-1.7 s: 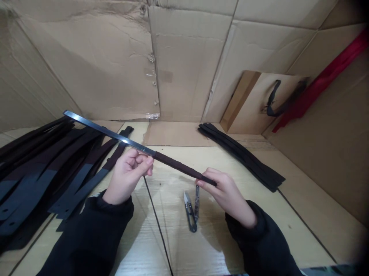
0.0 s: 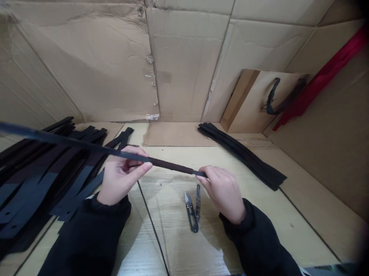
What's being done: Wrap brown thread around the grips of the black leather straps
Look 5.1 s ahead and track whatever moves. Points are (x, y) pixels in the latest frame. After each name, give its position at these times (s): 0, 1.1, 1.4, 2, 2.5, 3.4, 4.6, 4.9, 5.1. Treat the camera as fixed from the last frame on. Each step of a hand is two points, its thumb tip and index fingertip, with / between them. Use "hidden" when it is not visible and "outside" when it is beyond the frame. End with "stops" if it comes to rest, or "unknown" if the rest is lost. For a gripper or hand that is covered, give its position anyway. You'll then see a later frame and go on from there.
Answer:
black leather strap with thread-wrapped grip: (152, 161) (145, 165) (148, 159) (148, 165) (151, 163) (148, 165) (151, 164) (149, 160) (151, 164)
left hand: (152, 161)/(146, 157) (141, 167)/(147, 156) (146, 161)/(147, 154) (145, 170)/(146, 155) (147, 166)/(144, 159) (144, 165)/(147, 160) (152, 171)/(152, 156) (139, 161)/(156, 151) (141, 162)/(154, 151)
right hand: (196, 174)/(200, 175) (187, 195)/(195, 194) (195, 180)/(198, 199) (189, 195)/(191, 183) (196, 182)/(198, 189) (188, 195)/(188, 188) (190, 186)/(188, 177) (187, 192)/(186, 197) (186, 198)/(191, 209)

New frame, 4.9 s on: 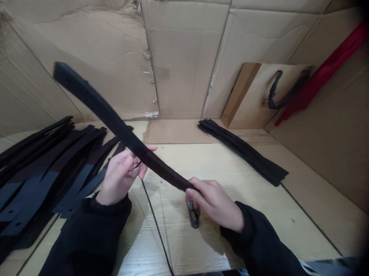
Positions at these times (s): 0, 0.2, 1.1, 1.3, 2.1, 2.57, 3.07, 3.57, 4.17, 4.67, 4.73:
black leather strap with thread-wrapped grip: (148, 157) (149, 161) (148, 165) (148, 169) (147, 168) (146, 155) (146, 164) (145, 159) (148, 164) (145, 163) (145, 161)
left hand: (136, 158)/(154, 148) (139, 159)/(152, 148) (140, 159)/(151, 147) (138, 166)/(150, 155) (136, 169)/(146, 155) (140, 154)/(145, 147) (140, 160)/(150, 147) unknown
right hand: (187, 189)/(186, 194) (186, 195)/(191, 205) (190, 198)/(198, 209) (191, 202)/(198, 213) (185, 209)/(188, 195) (194, 183)/(191, 191) (188, 187)/(186, 200) (185, 209)/(183, 183) (189, 185)/(193, 189) (184, 203)/(193, 195) (184, 204)/(194, 191)

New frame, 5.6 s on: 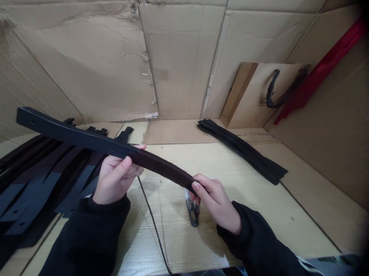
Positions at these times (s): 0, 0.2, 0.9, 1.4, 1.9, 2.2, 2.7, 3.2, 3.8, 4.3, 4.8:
black leather strap with thread-wrapped grip: (142, 158) (142, 158) (139, 165) (139, 163) (138, 163) (139, 159) (139, 164) (139, 166) (140, 160) (141, 162) (141, 167)
left hand: (132, 159)/(143, 146) (134, 159)/(144, 146) (135, 167)/(138, 157) (121, 156)/(135, 144) (133, 163)/(135, 147) (132, 157)/(134, 151) (126, 168)/(140, 147) (132, 172)/(142, 155) (135, 162)/(137, 149) (128, 158)/(138, 149) (132, 168)/(143, 154)
right hand: (192, 182)/(192, 197) (191, 182)/(192, 198) (185, 197)/(183, 197) (184, 191)/(190, 200) (182, 200)/(185, 190) (190, 185)/(193, 199) (189, 185)/(190, 200) (189, 187)/(192, 202) (184, 195)/(179, 183) (186, 185)/(191, 192) (184, 190)/(190, 202)

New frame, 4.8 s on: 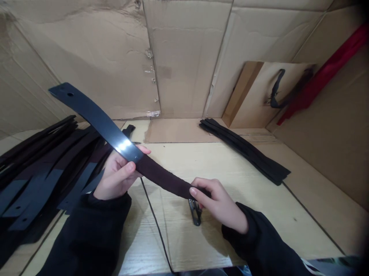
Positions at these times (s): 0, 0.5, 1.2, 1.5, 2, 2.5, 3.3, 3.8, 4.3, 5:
black leather strap with thread-wrapped grip: (144, 165) (142, 162) (147, 162) (148, 163) (147, 162) (151, 158) (151, 154) (153, 155) (152, 160) (142, 155)
brown thread: (156, 222) (155, 218) (157, 220) (158, 221) (154, 217) (154, 219) (154, 219) (152, 218) (154, 221) (148, 216)
left hand: (136, 165)/(147, 151) (137, 160)/(132, 163) unknown
right hand: (187, 189)/(193, 201) (189, 189)/(190, 201) (195, 183)/(188, 200) (194, 185)/(189, 206) (187, 189)/(186, 181) (183, 195)/(191, 187) (194, 189)/(190, 196) (197, 185)/(193, 199) (196, 180)/(194, 209) (195, 178)/(192, 175)

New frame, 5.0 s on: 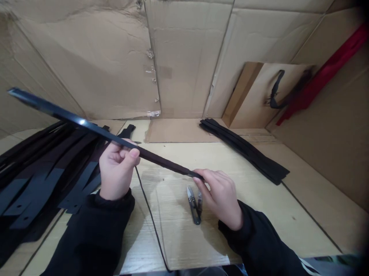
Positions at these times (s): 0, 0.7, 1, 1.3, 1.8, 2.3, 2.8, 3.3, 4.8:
black leather strap with thread-wrapped grip: (144, 154) (146, 156) (146, 156) (145, 158) (146, 157) (143, 160) (147, 165) (154, 180) (164, 236)
brown thread: (151, 215) (153, 216) (153, 216) (153, 217) (153, 220) (151, 218) (151, 219) (146, 223) outside
left hand: (137, 149)/(133, 146) (141, 150)/(136, 137) (142, 150)/(144, 142) (138, 154)/(149, 142) (135, 159)/(148, 144) (134, 161)/(143, 150) (138, 167)/(140, 158) (135, 179)/(137, 171) (158, 257)/(173, 205)
right hand: (196, 178)/(194, 174) (195, 178)/(197, 184) (196, 179)/(198, 185) (193, 181)/(199, 193) (192, 183)/(200, 199) (183, 204)/(190, 196) (187, 194)/(193, 198) (188, 196)/(193, 201) unknown

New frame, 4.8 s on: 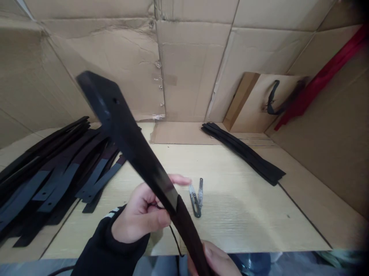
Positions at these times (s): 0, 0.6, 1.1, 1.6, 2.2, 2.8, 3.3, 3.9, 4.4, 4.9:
black leather strap with thread-wrapped grip: (175, 204) (180, 193) (181, 183) (183, 183) (184, 192) (189, 193) (186, 195) (186, 199) (184, 209) (168, 209)
brown thread: (175, 240) (171, 221) (174, 188) (171, 174) (170, 226) (174, 225) (175, 232) (176, 232) (175, 231) (183, 238)
left hand: (172, 215)/(181, 185) (179, 183)/(174, 187) (173, 157)/(188, 171) (169, 168)/(172, 177) (175, 187)/(167, 198) (172, 190)/(169, 199) (178, 203)/(178, 211) (179, 199)/(179, 210) (178, 203)/(171, 213) (166, 203)/(159, 219)

